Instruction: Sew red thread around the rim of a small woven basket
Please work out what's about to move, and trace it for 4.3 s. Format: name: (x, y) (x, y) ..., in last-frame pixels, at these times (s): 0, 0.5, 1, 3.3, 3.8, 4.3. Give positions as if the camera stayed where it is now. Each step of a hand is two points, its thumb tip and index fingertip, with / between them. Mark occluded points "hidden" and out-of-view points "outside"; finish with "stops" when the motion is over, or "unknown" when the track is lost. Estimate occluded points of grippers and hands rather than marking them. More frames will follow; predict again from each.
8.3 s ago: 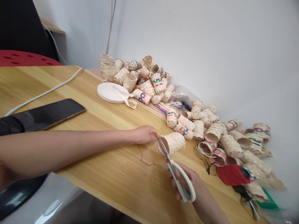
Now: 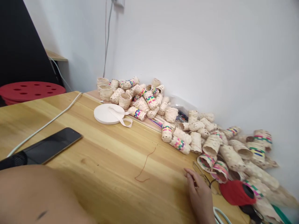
red thread: (143, 168) (143, 168) (148, 165) hidden hidden hidden
black smartphone: (49, 147) (49, 147) (49, 147) (59, 145) (109, 135) (113, 132)
right hand: (189, 174)/(185, 170) (150, 185)/(145, 180) (160, 175)/(160, 180) unknown

